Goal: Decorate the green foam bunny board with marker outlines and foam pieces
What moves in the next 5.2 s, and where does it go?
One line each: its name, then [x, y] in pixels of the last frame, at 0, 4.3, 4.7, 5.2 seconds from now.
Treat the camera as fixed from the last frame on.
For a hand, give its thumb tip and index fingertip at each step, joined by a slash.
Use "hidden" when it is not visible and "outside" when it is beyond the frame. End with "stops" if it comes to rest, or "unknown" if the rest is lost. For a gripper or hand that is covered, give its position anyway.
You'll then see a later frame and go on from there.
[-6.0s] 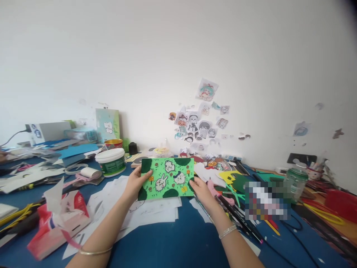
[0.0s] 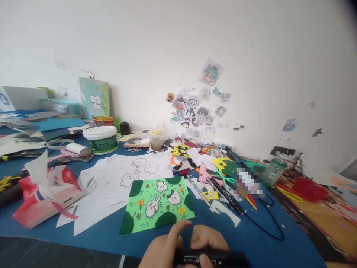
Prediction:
black marker with blue end: [211, 258] [188, 200] stops

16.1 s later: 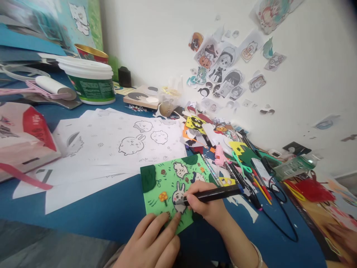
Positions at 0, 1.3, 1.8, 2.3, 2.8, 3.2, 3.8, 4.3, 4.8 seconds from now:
black marker with blue end: [212, 194] [213, 195] [213, 194] [214, 193] [215, 193] [215, 193] [219, 190] stops
right hand: [187, 196]/[187, 203] [188, 198]/[190, 207] [189, 199]/[192, 209] [191, 197]/[194, 208] [192, 197]/[198, 208] [194, 195]/[198, 206] [196, 189]/[197, 201] stops

